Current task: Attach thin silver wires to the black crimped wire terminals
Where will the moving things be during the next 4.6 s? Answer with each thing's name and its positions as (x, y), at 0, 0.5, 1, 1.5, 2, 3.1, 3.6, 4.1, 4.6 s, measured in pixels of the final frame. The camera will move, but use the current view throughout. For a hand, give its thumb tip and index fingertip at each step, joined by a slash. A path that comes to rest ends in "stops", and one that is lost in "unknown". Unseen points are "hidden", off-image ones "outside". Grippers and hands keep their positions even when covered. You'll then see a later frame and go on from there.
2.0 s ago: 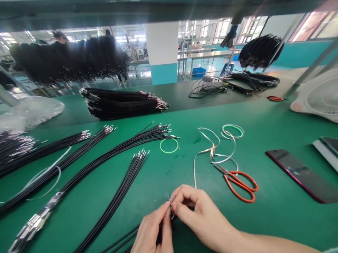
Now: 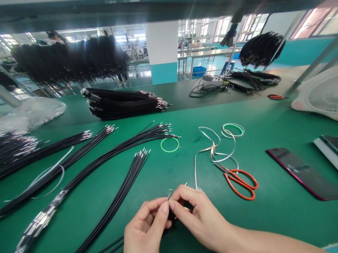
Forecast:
black wire with crimped terminal: (121, 240) (121, 240) (121, 239) (119, 241) (119, 241) (133, 242) (131, 245) stops
short white-backed foil strip: (170, 201) (172, 217) (177, 224) (179, 226) (178, 228) (172, 192) (172, 191) (168, 190) (171, 195)
left hand: (170, 201)/(166, 197) (169, 204)/(165, 199) (163, 200)/(157, 196) (161, 201)/(160, 201) (159, 204)/(161, 202) unknown
right hand: (170, 200)/(172, 213) (169, 201)/(165, 211) (169, 200)/(165, 204) (168, 201)/(169, 214) (168, 201)/(168, 214) (178, 202)/(188, 224) (173, 211)/(184, 220) (176, 203)/(186, 220) (200, 181)/(195, 185)

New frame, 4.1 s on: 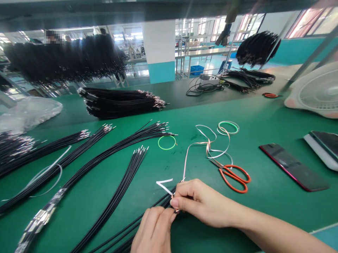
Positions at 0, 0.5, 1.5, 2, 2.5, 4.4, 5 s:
orange-handled scissors: (231, 175) (231, 175) (229, 227) (215, 221) (212, 220) hidden (231, 194)
black wire with crimped terminal: (130, 236) (130, 238) (132, 236) (132, 239) (131, 241) (137, 244) hidden
short white-backed foil strip: (165, 186) (168, 190) (171, 192) (170, 193) (165, 194) (159, 185) (174, 161)
left hand: (170, 217)/(178, 212) (178, 209)/(179, 210) (182, 211)/(185, 212) (181, 213)/(185, 217) (182, 214)/(185, 218) (173, 225)/(179, 215) (126, 182)/(127, 181)
right hand: (173, 198)/(182, 214) (196, 176)/(191, 181) (215, 226)/(208, 209) (203, 215)/(202, 210) (201, 213)/(201, 210) (176, 187)/(176, 190) (177, 162)/(175, 166)

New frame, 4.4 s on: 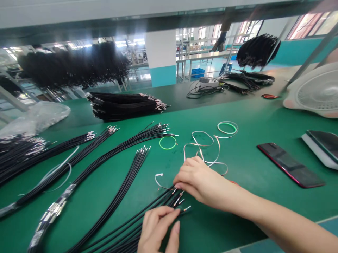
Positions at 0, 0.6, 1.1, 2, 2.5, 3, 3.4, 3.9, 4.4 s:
black wire with crimped terminal: hidden hidden hidden hidden (122, 193) (134, 191) (138, 202) (138, 205) (139, 207)
short white-backed foil strip: (160, 181) (174, 160) (173, 158) (169, 177) (170, 179) (176, 186) (168, 185) (172, 175) (171, 185)
left hand: (174, 219)/(179, 210) (129, 181)/(130, 179) (130, 176)/(130, 180) (144, 168)/(147, 167) (135, 173)/(137, 175) (149, 172)/(152, 173) (160, 178)/(164, 178) (164, 179)/(168, 177) (165, 180)/(168, 174)
right hand: (176, 183)/(176, 187) (177, 160)/(175, 164) (179, 156)/(180, 160) (173, 168)/(177, 173) (173, 166)/(173, 172) (169, 165)/(174, 171) (165, 176)/(167, 181) (174, 161)/(174, 166) (168, 173)/(174, 178)

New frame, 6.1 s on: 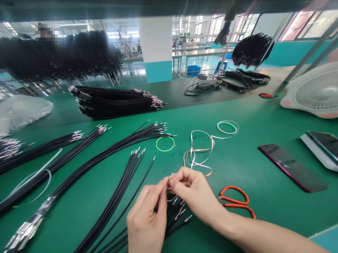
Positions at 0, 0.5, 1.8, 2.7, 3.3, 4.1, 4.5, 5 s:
black wire with crimped terminal: (132, 223) (132, 224) (127, 231) (126, 234) (125, 237) (126, 225) (129, 227) (129, 230)
short white-backed foil strip: (172, 198) (172, 198) (171, 201) (173, 209) (174, 208) (171, 181) (165, 179) (167, 176)
left hand: (165, 190)/(171, 178) (165, 191)/(170, 179) (159, 182)/(163, 175) (160, 177)/(159, 176) (163, 179)/(163, 181) (164, 187)/(165, 189) (163, 194)/(170, 194) (165, 199)/(173, 196)
right hand: (168, 181)/(175, 185) (167, 181)/(175, 184) (164, 178)/(165, 182) (164, 178)/(167, 185) (165, 179)/(167, 184) (175, 170)/(170, 155) (173, 178)/(189, 199) (169, 185)/(178, 195)

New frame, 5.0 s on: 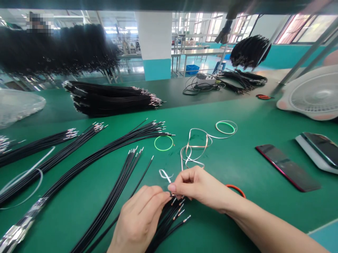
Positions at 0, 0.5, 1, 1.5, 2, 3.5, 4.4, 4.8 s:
orange-handled scissors: (235, 193) (235, 193) (235, 193) (235, 193) (235, 193) (232, 203) (203, 205) (201, 202)
short white-backed foil strip: (166, 176) (165, 174) (165, 175) (164, 177) (163, 177) (163, 182) (162, 185) (162, 184)
left hand: (163, 199)/(171, 196) (164, 200)/(173, 196) (163, 198)/(172, 199) (167, 198)/(173, 197) (166, 198)/(173, 202) (176, 195)/(175, 193) (177, 201)/(177, 199) (178, 200)/(177, 200)
right hand: (167, 186)/(177, 195) (168, 184)/(174, 194) (169, 183)/(175, 195) (169, 183)/(177, 194) (170, 183)/(175, 193) (237, 200)/(220, 196) (191, 206)/(194, 194) (190, 200)/(195, 193)

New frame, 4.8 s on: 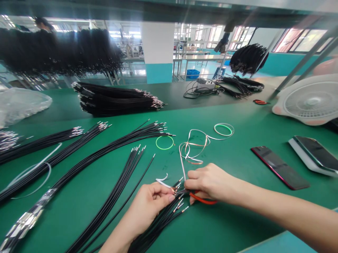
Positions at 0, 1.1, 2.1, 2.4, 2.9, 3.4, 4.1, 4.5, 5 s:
orange-handled scissors: (199, 196) (225, 180) stops
black wire with crimped terminal: (129, 228) (131, 224) (147, 225) (138, 223) hidden hidden hidden hidden hidden
short white-backed foil strip: (163, 181) (158, 176) (154, 183) (156, 184) (157, 183) (163, 180) (165, 177) (167, 188) (170, 180)
left hand: (177, 195)/(177, 196) (173, 194)/(172, 195) (172, 221)/(180, 225) (162, 206)/(167, 202) (156, 188)/(160, 179) (161, 181)/(164, 179) (160, 181)/(166, 173) (153, 175)/(152, 166) (153, 176)/(154, 173)
right hand: (189, 196)/(194, 190) (173, 184)/(182, 195) (173, 180)/(170, 183) (168, 185)/(159, 185) (162, 181)/(156, 180) (162, 181)/(161, 172) (161, 178)/(159, 170) (164, 171)/(164, 175) (166, 171)/(170, 178)

